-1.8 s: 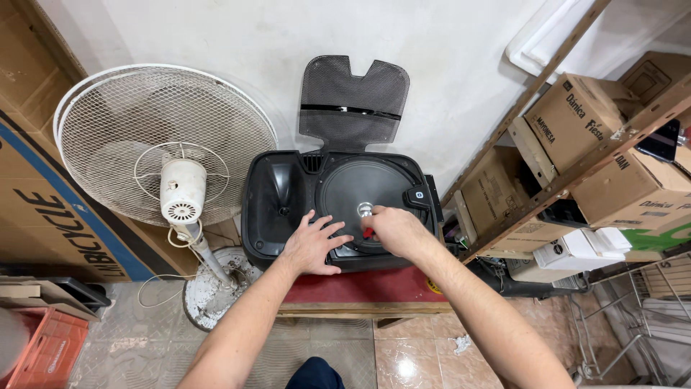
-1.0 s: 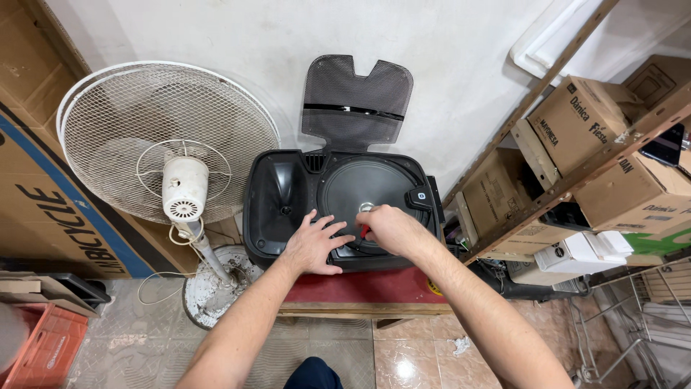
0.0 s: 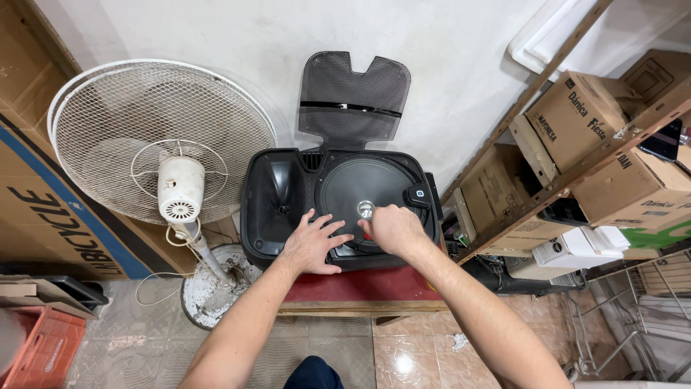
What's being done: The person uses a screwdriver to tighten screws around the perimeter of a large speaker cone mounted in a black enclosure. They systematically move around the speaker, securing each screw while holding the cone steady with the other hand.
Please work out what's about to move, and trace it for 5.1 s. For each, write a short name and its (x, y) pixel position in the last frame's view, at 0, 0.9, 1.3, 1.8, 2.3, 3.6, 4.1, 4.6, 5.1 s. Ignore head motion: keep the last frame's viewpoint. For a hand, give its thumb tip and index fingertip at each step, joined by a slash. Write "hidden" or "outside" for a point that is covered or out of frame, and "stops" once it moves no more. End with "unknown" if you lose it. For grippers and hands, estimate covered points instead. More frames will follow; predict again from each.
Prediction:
red and blue screwdriver: (367, 232) (371, 231) (369, 228) (371, 229) (373, 231) (369, 236) (362, 229) (355, 223) (337, 198)
left hand: (340, 272)/(348, 239) (339, 273)/(349, 239) (339, 272)/(349, 239) (339, 272)/(349, 239) (339, 271)/(350, 237) (341, 272)/(350, 238) (341, 273)/(351, 239) (348, 265)/(345, 236) (352, 205)/(351, 191)
right hand: (363, 225)/(379, 227) (378, 238)/(374, 227) (367, 233)/(374, 223) (367, 232)/(378, 226) (372, 238)/(376, 221) (371, 240)/(369, 231) (356, 235)/(364, 226) (351, 234)/(357, 215) (338, 219)/(341, 220)

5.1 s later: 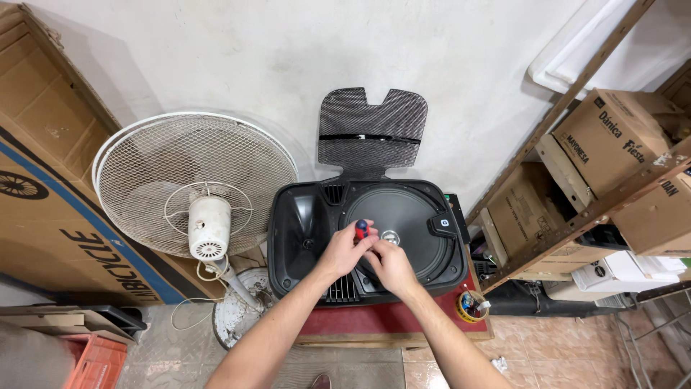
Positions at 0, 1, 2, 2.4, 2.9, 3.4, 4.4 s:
red and blue screwdriver: (361, 231) (349, 183) (350, 184) (351, 184) (351, 189) (346, 184) (344, 185)
left hand: (377, 239)/(375, 224) (353, 165)/(355, 178) (353, 165)/(355, 178) (352, 165)/(355, 178) (356, 172)/(356, 178) (349, 169)/(349, 173) (347, 170)/(347, 175)
right hand: (363, 252)/(366, 253) (389, 256)/(398, 259) stops

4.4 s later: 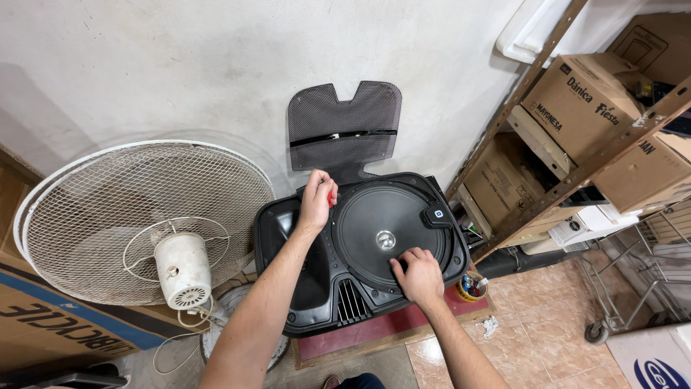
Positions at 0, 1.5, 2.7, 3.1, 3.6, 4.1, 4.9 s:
red and blue screwdriver: (330, 197) (308, 193) (305, 232) (303, 228) (306, 230) (299, 238) (283, 245)
left hand: (330, 180)/(331, 185) (304, 176)/(305, 179) (304, 218)/(307, 226) (303, 215)/(306, 224) (304, 215)/(307, 225) (308, 240)/(303, 233) (293, 252)/(285, 241)
right hand: (392, 261)/(400, 263) (335, 223)/(333, 218) (317, 240)/(316, 238) stops

